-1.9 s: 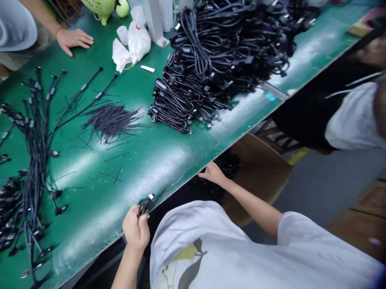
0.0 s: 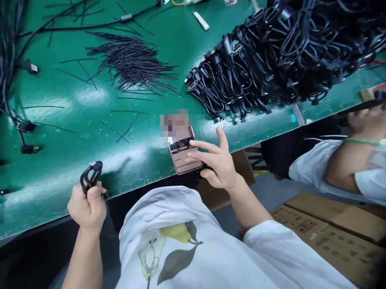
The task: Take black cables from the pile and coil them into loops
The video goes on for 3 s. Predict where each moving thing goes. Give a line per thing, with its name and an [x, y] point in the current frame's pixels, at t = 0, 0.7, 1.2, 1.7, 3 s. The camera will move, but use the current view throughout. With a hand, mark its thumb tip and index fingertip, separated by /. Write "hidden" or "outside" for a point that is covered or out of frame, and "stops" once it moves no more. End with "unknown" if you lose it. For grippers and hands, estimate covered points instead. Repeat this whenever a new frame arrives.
right hand: [198, 169]/[185, 154] [188, 170]/[175, 146] [209, 158]/[195, 140] [239, 133]/[219, 127] [175, 169]/[206, 142]

